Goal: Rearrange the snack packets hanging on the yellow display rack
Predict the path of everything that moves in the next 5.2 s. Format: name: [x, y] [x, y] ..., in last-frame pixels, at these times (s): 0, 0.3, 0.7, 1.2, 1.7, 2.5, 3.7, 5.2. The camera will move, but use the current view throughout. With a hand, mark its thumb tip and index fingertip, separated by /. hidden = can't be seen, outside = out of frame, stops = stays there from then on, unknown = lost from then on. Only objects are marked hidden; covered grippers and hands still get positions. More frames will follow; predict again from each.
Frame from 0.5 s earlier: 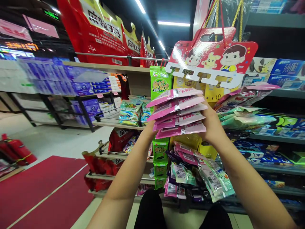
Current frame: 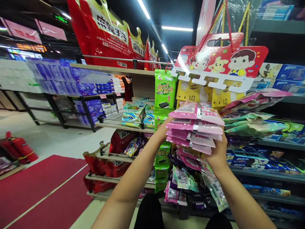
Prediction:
stack of pink snack packets: [195, 127] [191, 122] [190, 115] [192, 119] [192, 121] [189, 117] [188, 118] [192, 114]

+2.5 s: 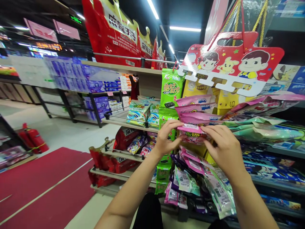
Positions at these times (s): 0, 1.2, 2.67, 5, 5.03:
stack of pink snack packets: [195, 118] [194, 120] [198, 116] [199, 129] [199, 128]
left hand: [185, 135]/[184, 125] [179, 104]/[183, 102] [187, 104]/[188, 91] [187, 156]/[193, 139] [187, 154]/[194, 138]
right hand: [204, 137]/[200, 129] [203, 133]/[198, 105] [189, 150]/[191, 131] unknown

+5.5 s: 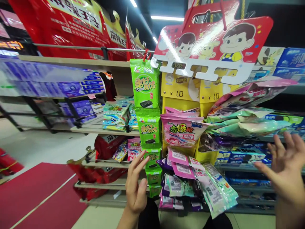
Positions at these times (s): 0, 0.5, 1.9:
left hand: [145, 177]/[148, 159] [151, 179]/[153, 165] [160, 177]/[163, 166]
right hand: [248, 161]/[290, 136] [263, 134]/[256, 104] unknown

